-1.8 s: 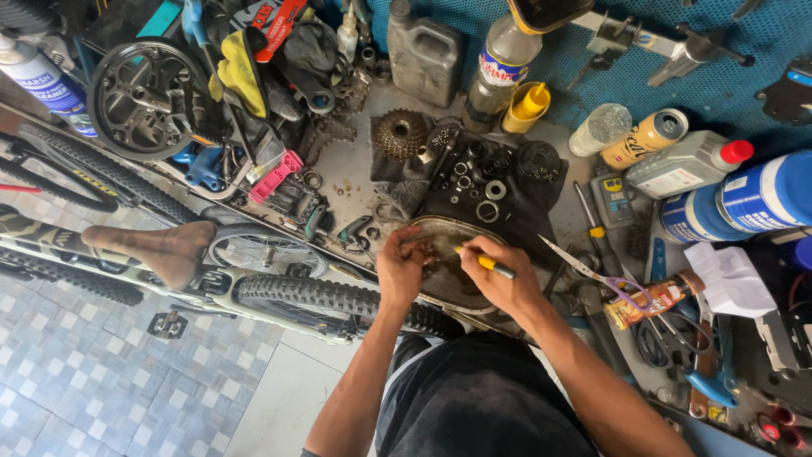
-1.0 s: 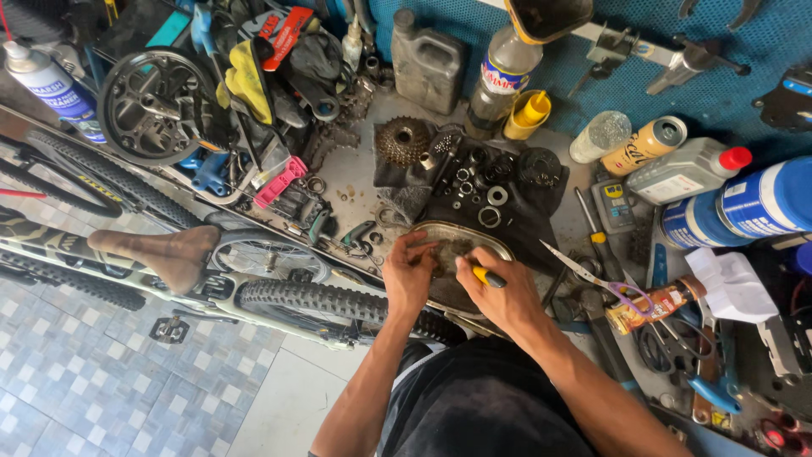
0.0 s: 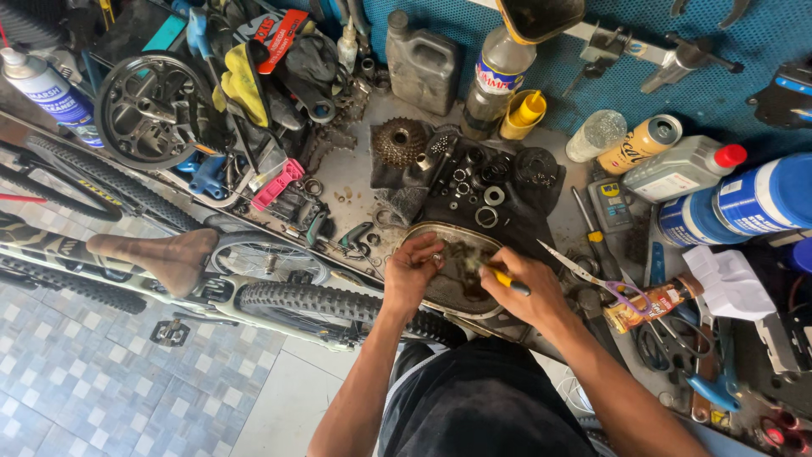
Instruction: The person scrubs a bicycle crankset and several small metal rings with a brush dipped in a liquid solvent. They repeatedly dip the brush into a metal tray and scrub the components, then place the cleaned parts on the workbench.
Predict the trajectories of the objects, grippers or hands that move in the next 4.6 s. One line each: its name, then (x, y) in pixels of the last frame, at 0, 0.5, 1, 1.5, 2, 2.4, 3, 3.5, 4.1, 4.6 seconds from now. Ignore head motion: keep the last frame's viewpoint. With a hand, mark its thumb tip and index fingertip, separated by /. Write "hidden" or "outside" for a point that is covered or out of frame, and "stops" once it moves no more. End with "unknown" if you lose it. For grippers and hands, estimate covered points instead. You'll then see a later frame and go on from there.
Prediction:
yellow-handled brush: (500, 277) (476, 274) (473, 271) (485, 275) (477, 274) (486, 272) (498, 268) (505, 273) (496, 274) (501, 286)
left hand: (436, 266)/(435, 236) (430, 261)/(423, 225) (433, 253)/(427, 226) (436, 253)/(438, 242) (436, 253)/(435, 236) (434, 249)/(431, 236) (434, 246)/(436, 235) (440, 265)/(445, 251) (436, 260)/(431, 240) (449, 262)/(454, 249)
right hand: (481, 272)/(492, 262) (459, 274)/(457, 257) (455, 264)/(463, 261) (470, 281)/(470, 262) (463, 272)/(462, 254) (464, 262)/(467, 255) (474, 263)/(475, 252) (488, 268)/(494, 262) (474, 266)/(478, 256) (487, 287)/(489, 274)

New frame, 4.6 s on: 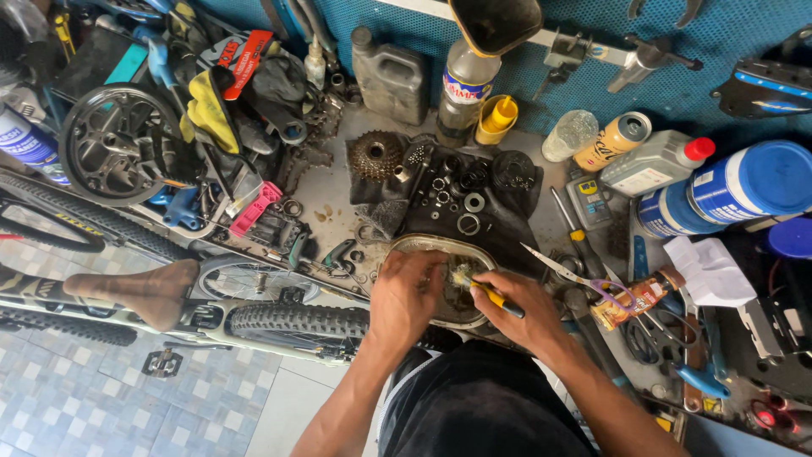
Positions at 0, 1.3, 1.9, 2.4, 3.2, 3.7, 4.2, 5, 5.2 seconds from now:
yellow-handled brush: (488, 292) (470, 299) (474, 299) (475, 296) (489, 281) (492, 276) (498, 280) (478, 283) (476, 284)
silver metal ring: (293, 207) (293, 207) (327, 214) (356, 221) (421, 270) (423, 270) (427, 278) (420, 273) (419, 272)
left hand: (435, 274)/(438, 260) (273, 208)/(275, 203) (296, 207)/(289, 202) (344, 231)/(348, 223) (424, 281)/(418, 257) (422, 283)/(424, 262) (422, 286)/(427, 262) (420, 281)/(422, 253) (423, 282)/(421, 255)
right hand: (475, 294)/(476, 281) (454, 302)/(454, 286) (459, 303)/(459, 284) (461, 301)/(462, 284) (470, 279)/(470, 272) (470, 272)/(468, 264) (478, 276)/(478, 264) (458, 283)/(454, 273) (460, 283)/(457, 274)

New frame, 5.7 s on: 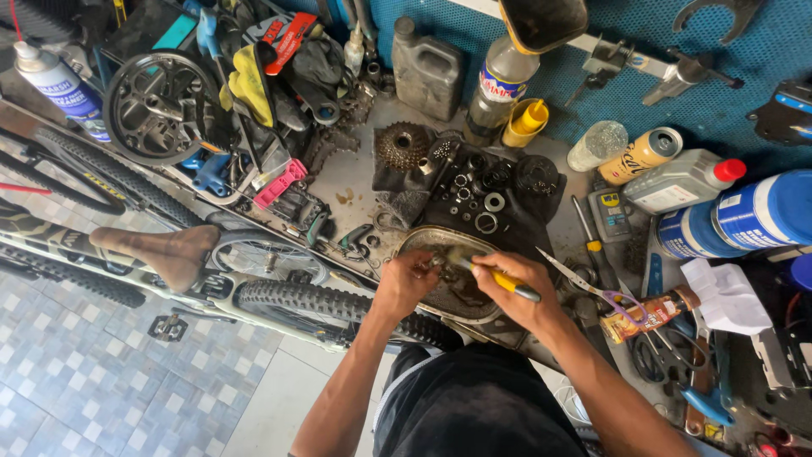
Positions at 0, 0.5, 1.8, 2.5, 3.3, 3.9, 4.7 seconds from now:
yellow-handled brush: (497, 277) (501, 271) (493, 278) (504, 300) (503, 268) (501, 278) (514, 277)
right hand: (477, 270)/(476, 258) (480, 266)/(484, 261) (474, 271)/(472, 262) (487, 302)/(498, 284) (475, 258)/(475, 253) (479, 267)/(477, 263) (495, 270)/(488, 267)

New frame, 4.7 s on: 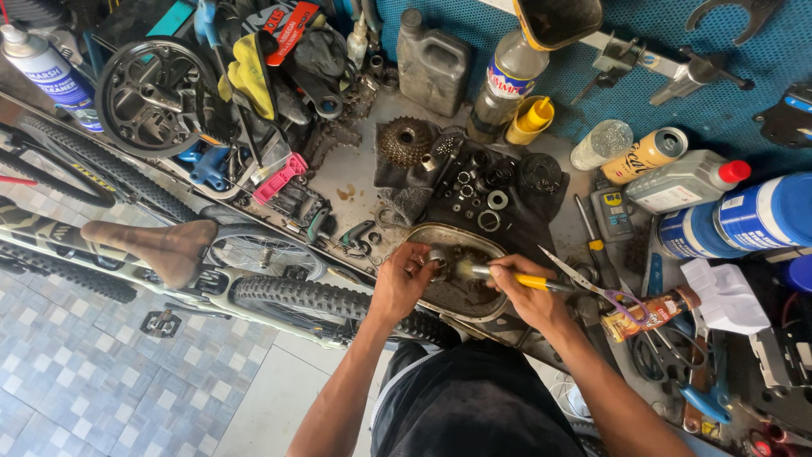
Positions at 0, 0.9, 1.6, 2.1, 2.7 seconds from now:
yellow-handled brush: (515, 277) (490, 270) (496, 278) (476, 286) (486, 278)
right hand: (496, 269)/(488, 266) (467, 267)/(468, 254) (478, 277)/(479, 266) (457, 287)/(456, 272) (465, 275)/(465, 259)

